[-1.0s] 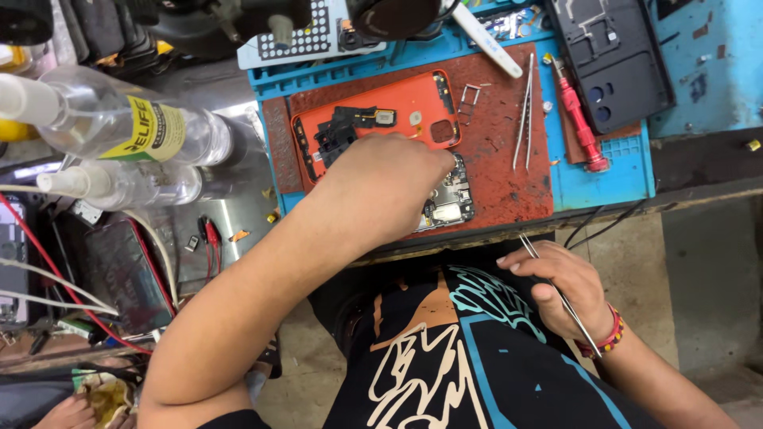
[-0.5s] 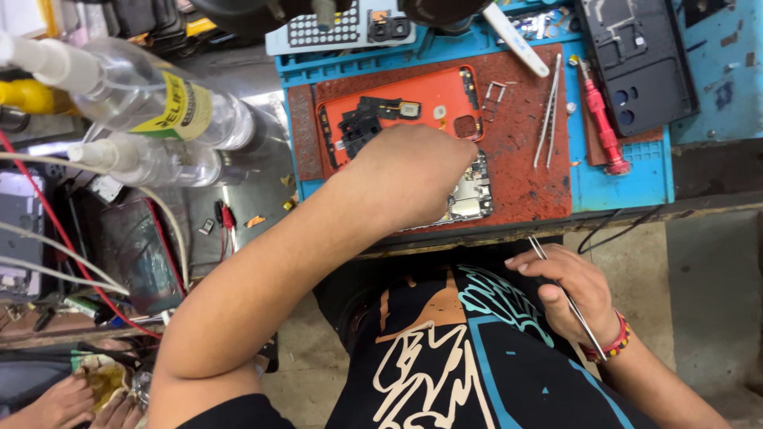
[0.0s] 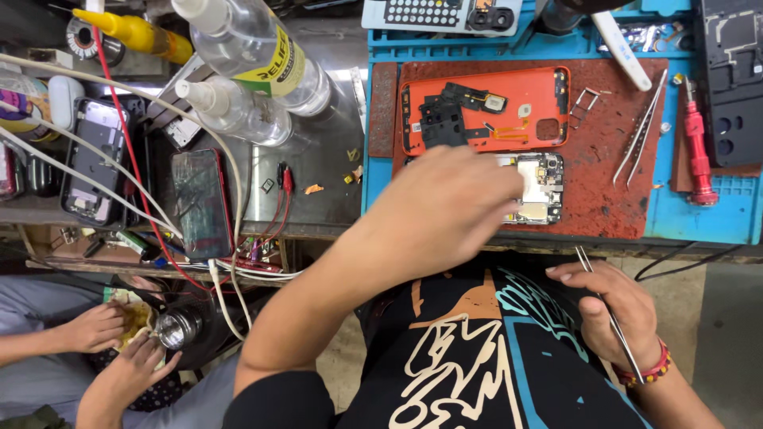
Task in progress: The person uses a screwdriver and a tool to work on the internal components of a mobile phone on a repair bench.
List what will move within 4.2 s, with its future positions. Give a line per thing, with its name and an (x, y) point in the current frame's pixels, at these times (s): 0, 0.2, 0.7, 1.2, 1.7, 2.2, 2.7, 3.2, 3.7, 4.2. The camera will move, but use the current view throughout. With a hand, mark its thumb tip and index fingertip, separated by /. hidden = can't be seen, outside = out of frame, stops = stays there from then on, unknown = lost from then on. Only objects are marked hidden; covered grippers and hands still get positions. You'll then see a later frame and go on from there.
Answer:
straight metal tweezers: (610, 315) (599, 313) (600, 311) (586, 311) (584, 309) (582, 308) (583, 309) (613, 299) (563, 290) (552, 290)
left hand: (501, 212)/(499, 199) (450, 209)/(447, 199) (490, 203)/(510, 177) (499, 196)/(506, 189) (493, 194)/(511, 179) (495, 193)/(515, 174) (474, 207)/(501, 180) (482, 204)/(477, 193) (483, 199)/(478, 187) (426, 205)/(426, 192)
right hand: (581, 297)/(568, 278) (573, 296)/(560, 280) (575, 305)/(558, 278) (558, 305)/(546, 281) (556, 305)/(544, 280) (552, 303)/(542, 279) (552, 302)/(543, 280) (597, 293)/(571, 267) (534, 269)/(539, 245) (523, 254)/(547, 251)

